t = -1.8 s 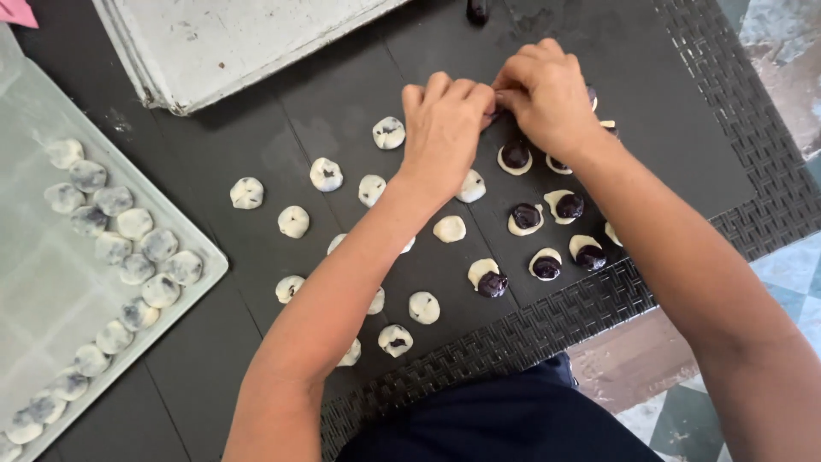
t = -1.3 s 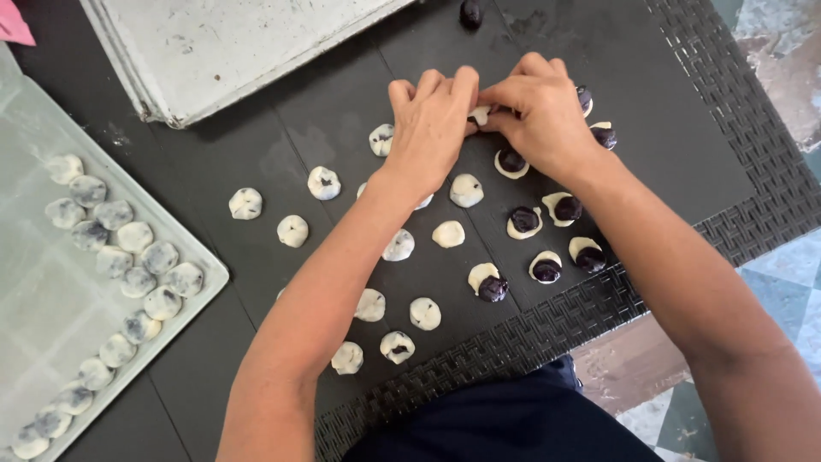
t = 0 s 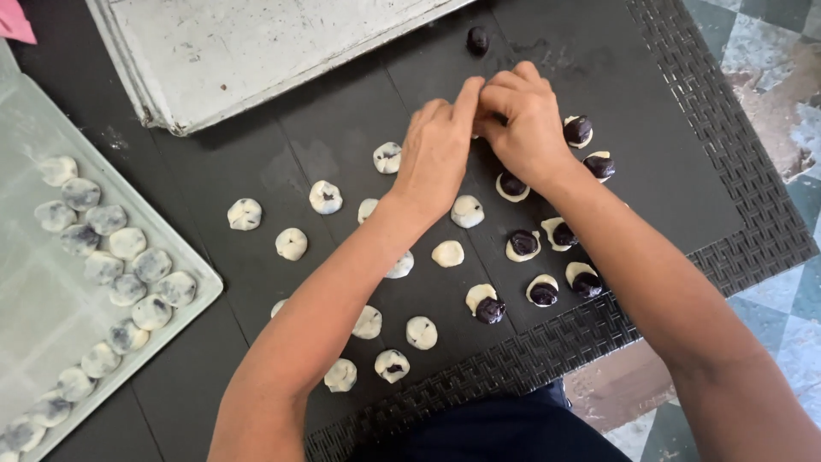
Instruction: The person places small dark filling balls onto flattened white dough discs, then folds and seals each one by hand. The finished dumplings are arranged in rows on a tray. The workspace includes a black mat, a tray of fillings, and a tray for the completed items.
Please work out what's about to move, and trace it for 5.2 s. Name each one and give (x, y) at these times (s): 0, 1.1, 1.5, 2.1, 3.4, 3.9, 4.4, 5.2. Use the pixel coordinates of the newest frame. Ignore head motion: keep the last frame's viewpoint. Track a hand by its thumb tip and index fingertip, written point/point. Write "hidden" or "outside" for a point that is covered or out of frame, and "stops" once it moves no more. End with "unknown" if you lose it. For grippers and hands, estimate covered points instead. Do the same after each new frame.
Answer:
white dough dumpling with dark filling: (485, 304) (485, 304) (485, 304) (485, 304) (485, 304) (486, 312) (486, 320) (489, 332)
left hand: (450, 136)/(479, 83) (429, 122)/(435, 91) (447, 221)/(460, 187) outside (480, 444)/(486, 425) (508, 361)/(509, 348) (499, 346)/(496, 340) (491, 343)/(483, 334)
right hand: (480, 117)/(483, 122) (432, 79)/(434, 21) (433, 74)/(431, 10) (746, 211)/(752, 183) (687, 248)/(693, 239) (514, 313)/(510, 308) (521, 314)/(515, 304) (491, 357)/(495, 339)

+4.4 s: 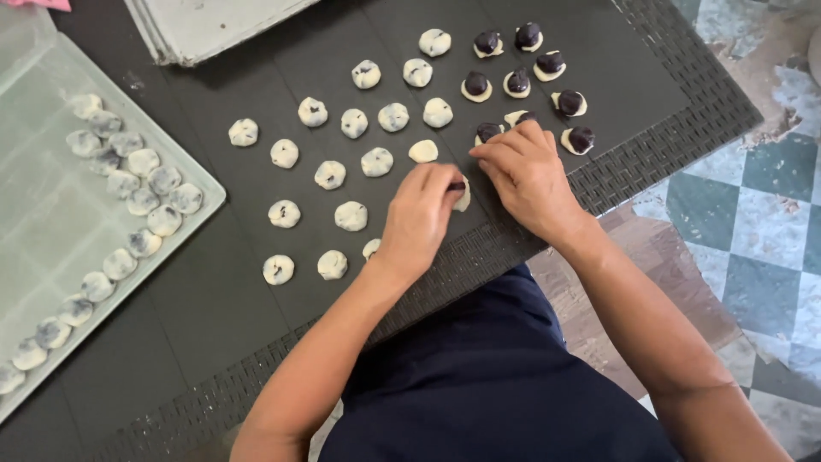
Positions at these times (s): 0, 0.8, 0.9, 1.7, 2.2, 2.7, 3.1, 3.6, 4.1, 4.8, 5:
white dough dumpling with dark filling: (458, 191) (462, 203) (462, 209) (467, 185) (461, 196) stops
left hand: (463, 188)/(459, 181) (460, 200)/(451, 189) (464, 213)/(460, 185) (455, 173)/(456, 167) (445, 197)/(452, 161) (445, 205)/(446, 190) (336, 219)/(350, 206) (369, 246)/(369, 248) (365, 245)/(365, 242) (506, 172)/(505, 157) (523, 178)/(517, 166)
right hand: (480, 160)/(475, 154) (458, 205)/(460, 188) (456, 209)/(467, 201) (467, 187)/(466, 163) (446, 192)/(456, 199) (443, 198)/(447, 193) (394, 185)/(378, 123) (422, 175)/(415, 173) (367, 235)/(377, 243) (521, 152)/(523, 149) (517, 157)/(524, 157)

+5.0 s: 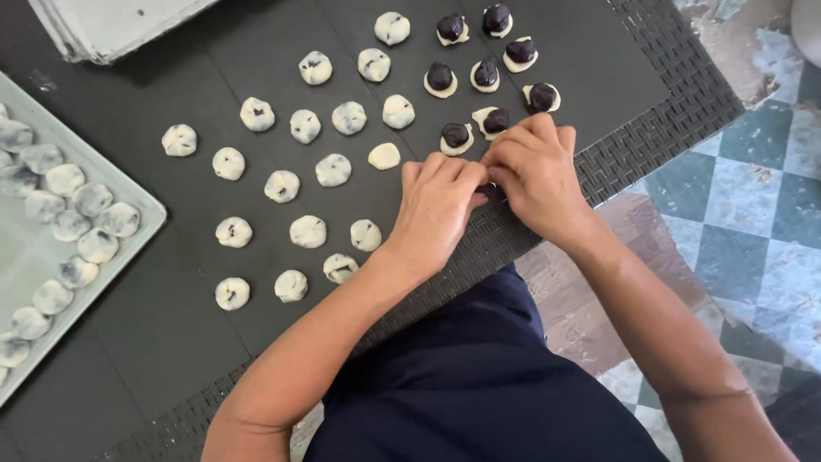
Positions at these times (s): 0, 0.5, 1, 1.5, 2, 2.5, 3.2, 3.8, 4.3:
white dough dumpling with dark filling: (491, 181) (487, 198) (479, 186) (480, 198) (467, 198) stops
white dough dumpling with dark filling: (455, 137) (455, 137) (455, 137) (455, 137) (455, 137) (455, 137) (457, 144) (456, 161) (449, 135)
left hand: (487, 194)/(480, 182) (487, 199)/(488, 170) (487, 190)/(489, 180) (478, 193)/(483, 186) (458, 202)/(457, 187) (405, 180)/(414, 137) (456, 148)/(450, 136) (460, 178)/(445, 153) (455, 146)/(442, 143)
right hand: (480, 169)/(487, 170) (478, 206)/(489, 194) (478, 194)/(481, 183) (471, 205)/(485, 193) (469, 206)/(475, 194) (421, 177)/(429, 96) (458, 133)/(459, 121) (457, 174)/(456, 151) (448, 156)/(448, 121)

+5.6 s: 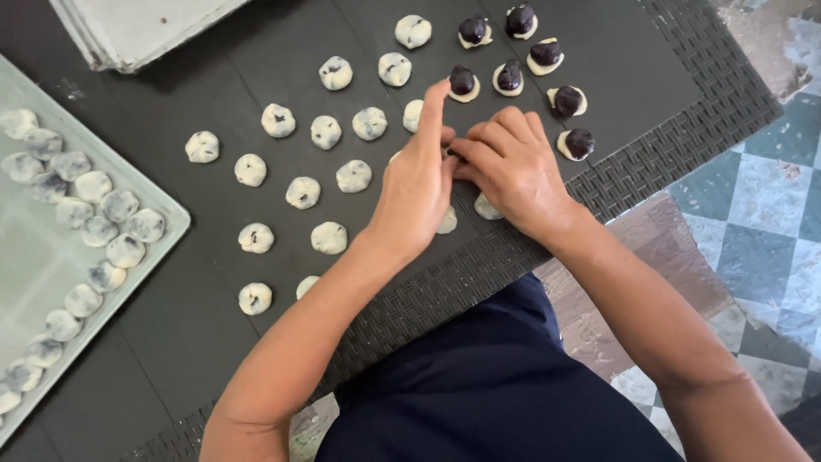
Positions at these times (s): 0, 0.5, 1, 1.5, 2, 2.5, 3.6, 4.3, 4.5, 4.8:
white dough dumpling with dark filling: (450, 153) (447, 159) (458, 158) (463, 159) (469, 149) (471, 156) stops
white dough dumpling with dark filling: (509, 121) (509, 121) (509, 121) (509, 121) (509, 121) hidden (509, 135) (523, 111) (528, 103) (526, 121)
left hand: (445, 160)/(449, 87) (430, 159)/(430, 106) (453, 166)/(448, 149) (453, 175)/(449, 143) (465, 154)/(464, 153) (417, 142)/(416, 105) (519, 140)/(514, 128) (562, 86)/(553, 104) (531, 89)/(539, 77) (528, 107)/(529, 116)
right hand: (451, 154)/(458, 142) (441, 162)/(455, 149) (458, 172)/(477, 167) (475, 164)/(478, 149) (465, 151)/(473, 151) (423, 115)/(421, 59) (513, 141)/(520, 136) (539, 104)/(551, 93) (549, 98)/(548, 75) (524, 119)/(547, 108)

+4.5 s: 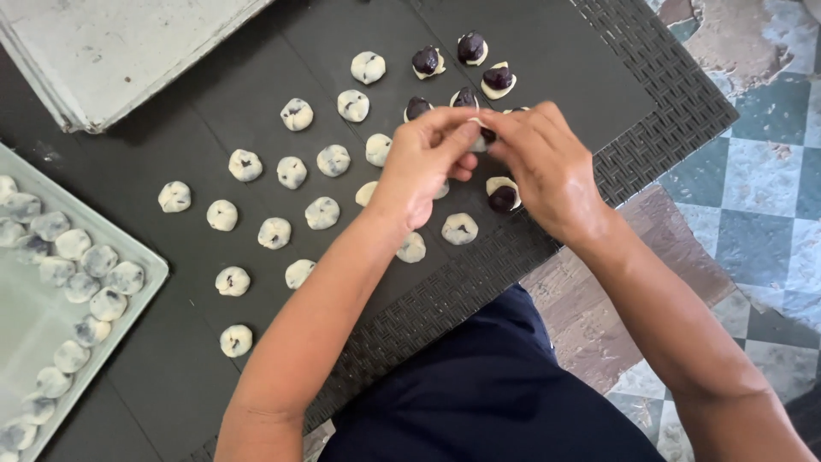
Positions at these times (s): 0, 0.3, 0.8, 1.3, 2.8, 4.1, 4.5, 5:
white dough dumpling with dark filling: (480, 135) (483, 150) (475, 153) stops
white dough dumpling with dark filling: (503, 195) (503, 195) (503, 195) (503, 195) (506, 192) hidden (511, 206) (520, 205)
left hand: (477, 126)/(484, 112) (480, 139)/(483, 146) (463, 166)/(454, 142) (452, 166)/(461, 142) (509, 196)/(510, 191) (509, 215)/(519, 173) (506, 220)/(506, 205) (429, 183)/(435, 132)
right hand: (487, 140)/(483, 119) (471, 156)/(492, 144) (477, 163)/(487, 145) (470, 122)/(467, 111) (505, 209)/(515, 182) (496, 211)/(512, 213) (502, 216)/(518, 200) (440, 187)/(442, 100)

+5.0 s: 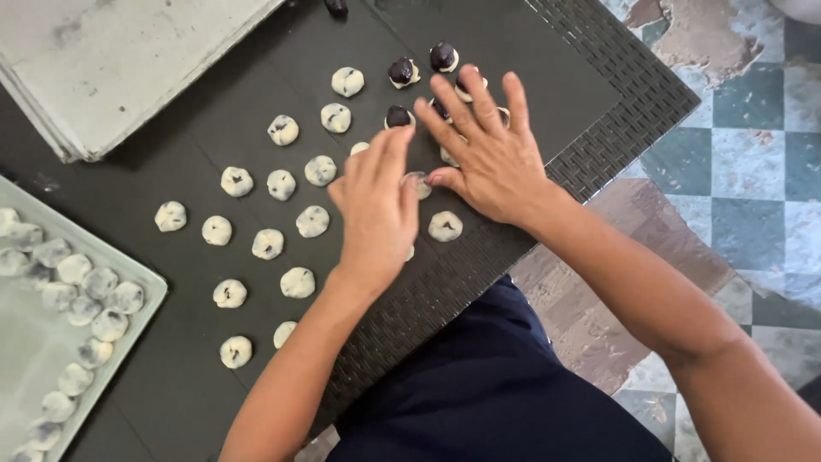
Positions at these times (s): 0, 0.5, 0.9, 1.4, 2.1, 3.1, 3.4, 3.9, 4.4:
white dough dumpling with dark filling: (517, 157) (519, 155) (512, 158) (523, 158) (539, 153) (523, 158) (513, 155) (503, 157) hidden
left hand: (410, 179)/(412, 130) (515, 168)/(511, 147) (515, 179)/(510, 152) (519, 174)/(521, 160) (532, 140)/(534, 143) (508, 162)/(512, 156) (505, 169)/(506, 156) (467, 122)/(473, 107) (526, 154)/(521, 149)
right hand: (421, 182)/(417, 102) (522, 144)/(522, 135) (516, 163)/(519, 157) (521, 160)/(528, 150) (550, 156)/(554, 131) (506, 163)/(518, 145) (514, 149)/(515, 154) (467, 118)/(482, 35) (531, 95)/(526, 83)

